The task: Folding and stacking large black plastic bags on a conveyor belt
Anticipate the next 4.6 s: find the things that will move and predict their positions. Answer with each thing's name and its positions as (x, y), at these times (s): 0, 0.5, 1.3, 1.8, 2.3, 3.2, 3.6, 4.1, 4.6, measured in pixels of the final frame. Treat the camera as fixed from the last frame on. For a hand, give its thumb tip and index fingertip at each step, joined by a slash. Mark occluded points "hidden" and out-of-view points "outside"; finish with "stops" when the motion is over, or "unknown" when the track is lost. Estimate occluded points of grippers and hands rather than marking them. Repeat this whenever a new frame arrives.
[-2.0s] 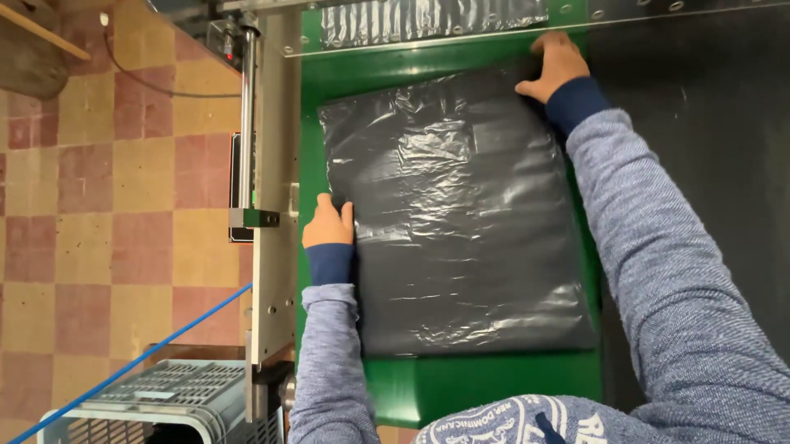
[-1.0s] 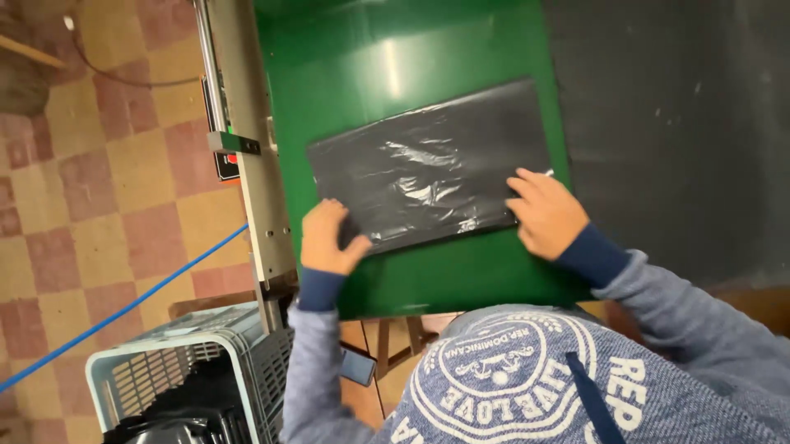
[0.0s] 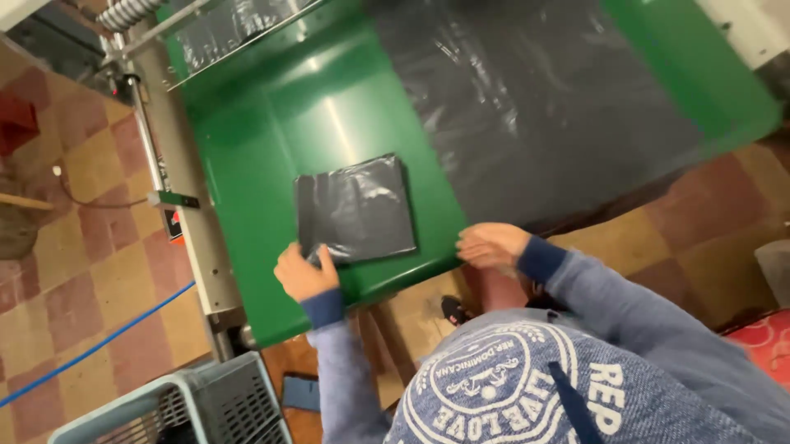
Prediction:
black plastic bag: (355, 212) (350, 217) (350, 217) (350, 217) (350, 217) (350, 217) (350, 217) (350, 217) (377, 194)
black plastic bag: (531, 105) (507, 110) (513, 107) (532, 110) (548, 111) (554, 145) (591, 139) (607, 129) (383, 178)
left hand: (334, 252)/(310, 249) (489, 266)/(479, 264) (387, 95)/(407, 81) (465, 94)/(439, 66) (439, 95)/(474, 94) (528, 226)/(522, 226) (545, 106)/(555, 152) (559, 121)/(539, 121) (326, 204)/(312, 219)
right hand: (476, 227)/(467, 230) (635, 203)/(649, 197) outside outside outside (586, 208)/(570, 172) (638, 184)/(634, 194) (648, 149)/(650, 152) (435, 170)/(433, 158)

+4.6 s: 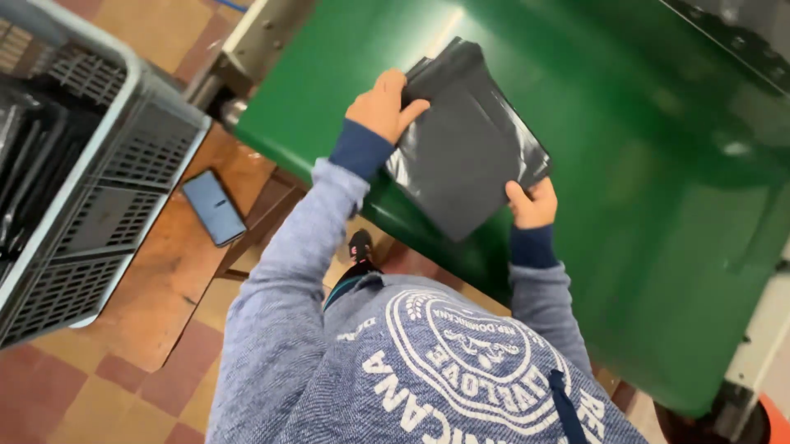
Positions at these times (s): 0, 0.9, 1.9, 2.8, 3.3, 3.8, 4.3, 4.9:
black plastic bag: (459, 146) (303, 141) hidden hidden hidden hidden hidden hidden
black plastic bag: (467, 138) (293, 134) hidden outside stops
left hand: (433, 105)/(405, 98) (226, 115)/(205, 89) unknown
right hand: (512, 187)/(522, 176) (356, 123)/(347, 97) (22, 76)/outside (428, 284)/(420, 279) (447, 288)/(445, 278) (407, 292)/(400, 279) (418, 286)/(412, 275) (413, 287)/(409, 280)

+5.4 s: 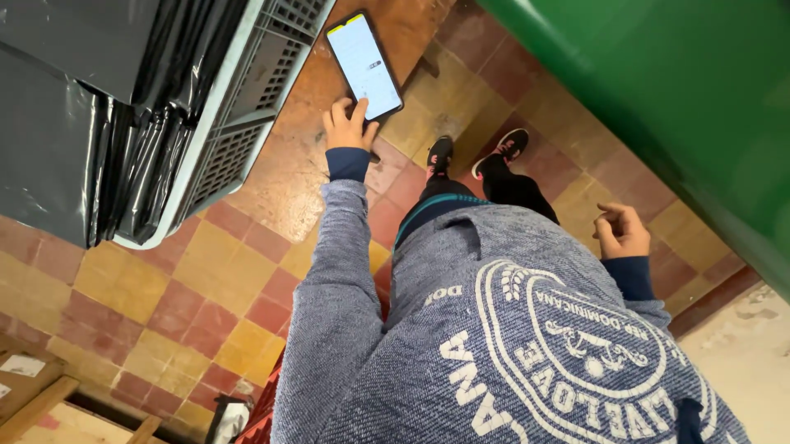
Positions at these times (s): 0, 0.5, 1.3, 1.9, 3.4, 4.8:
black plastic bag: hidden (653, 79) outside outside outside outside
left hand: (373, 122)/(366, 102) (502, 69)/(502, 80) outside outside outside outside
right hand: (602, 218)/(601, 208) (711, 210)/(670, 171) unknown

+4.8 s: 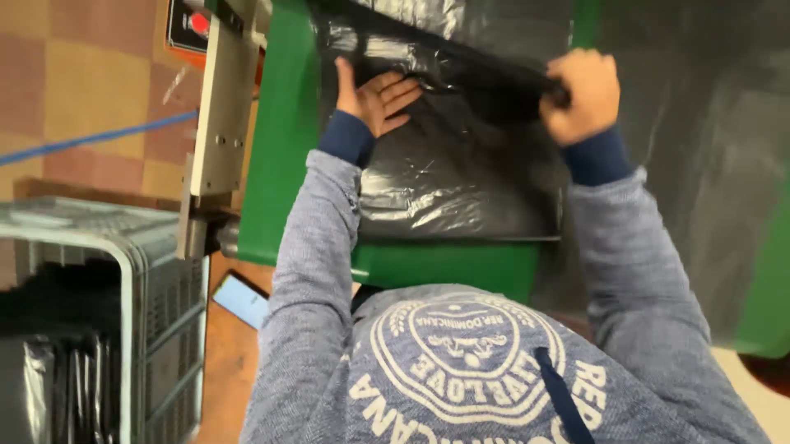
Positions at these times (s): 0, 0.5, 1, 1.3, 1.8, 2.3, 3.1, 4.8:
black plastic bag: (451, 130) (454, 106) (452, 121) (443, 175) (456, 180) (454, 238) (418, 228) (418, 228)
black plastic bag: (697, 148) (697, 148) (697, 148) (697, 148) (697, 148) (697, 148) (659, 219) (687, 133)
left hand: (341, 55)/(400, 73) (336, 109)/(335, 106) (325, 139)/(336, 130) (315, 150)/(311, 130) (370, 251)/(371, 212) (402, 234)/(411, 248) (487, 310)/(480, 287) (649, 100)/(675, 105)
right hand: (545, 100)/(547, 74) (536, 88)/(552, 80) (544, 28)/(550, 21) (514, 218)/(514, 217) (450, 222)/(445, 199) (425, 284)/(422, 273) (638, 324)/(633, 325) outside

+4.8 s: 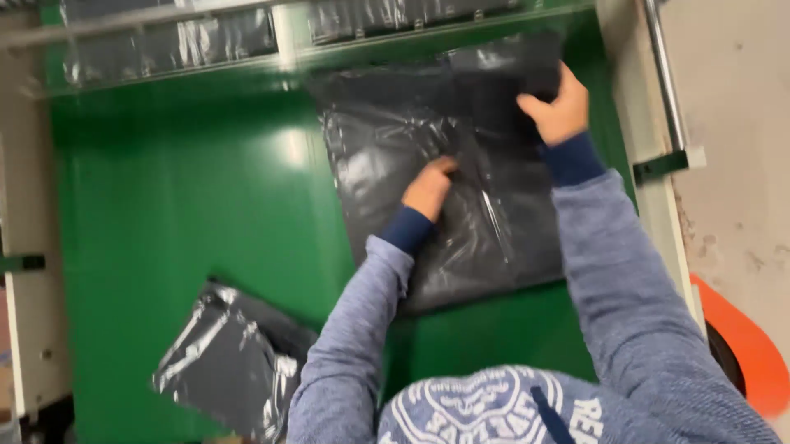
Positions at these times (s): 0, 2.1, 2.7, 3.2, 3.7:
black plastic bag: (235, 364) (235, 364) (251, 391) hidden hidden
black plastic bag: (451, 179) (364, 283) (299, 306) outside outside
left hand: (411, 162)/(439, 157) (266, 355)/(249, 370) (199, 352)/(192, 330) outside outside
right hand: (521, 101)/(536, 81) (409, 314)/(409, 295) (294, 348)/(283, 312) unknown

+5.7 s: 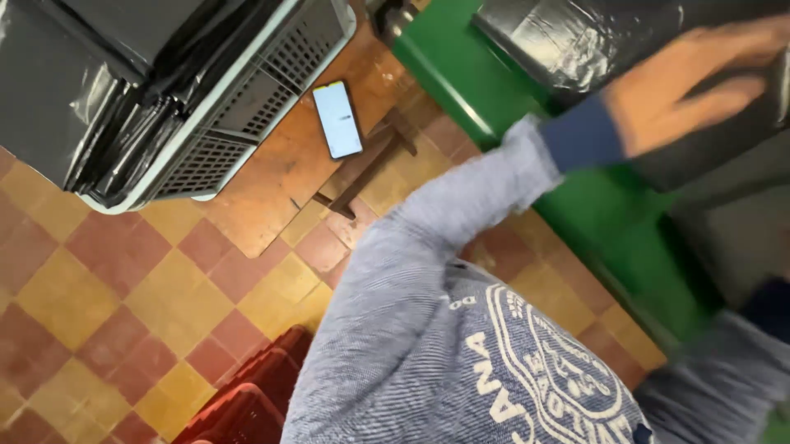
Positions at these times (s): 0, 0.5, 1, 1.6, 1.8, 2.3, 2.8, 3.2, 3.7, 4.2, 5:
black plastic bag: (642, 62) (612, 73) (610, 73) (615, 70) (624, 54) (627, 58) (677, 32) (694, 25) (676, 59) (644, 60) (622, 77)
left hand: (750, 93)/outside (337, 145)/(320, 130) (341, 137)/(324, 119) (475, 88)/(469, 71) (517, 29)/outside (498, 54)/(481, 24) (655, 3)/outside (655, 34)/outside outside (510, 80)/(541, 48) outside
right hand: (777, 209)/outside (663, 170)/(681, 159) (662, 168)/(681, 157) (667, 153)/(700, 142) (651, 178)/(690, 148) (661, 161)/(699, 161) (788, 46)/outside outside (735, 113)/(755, 86) (594, 129)/(636, 87) (570, 139)/(567, 117)

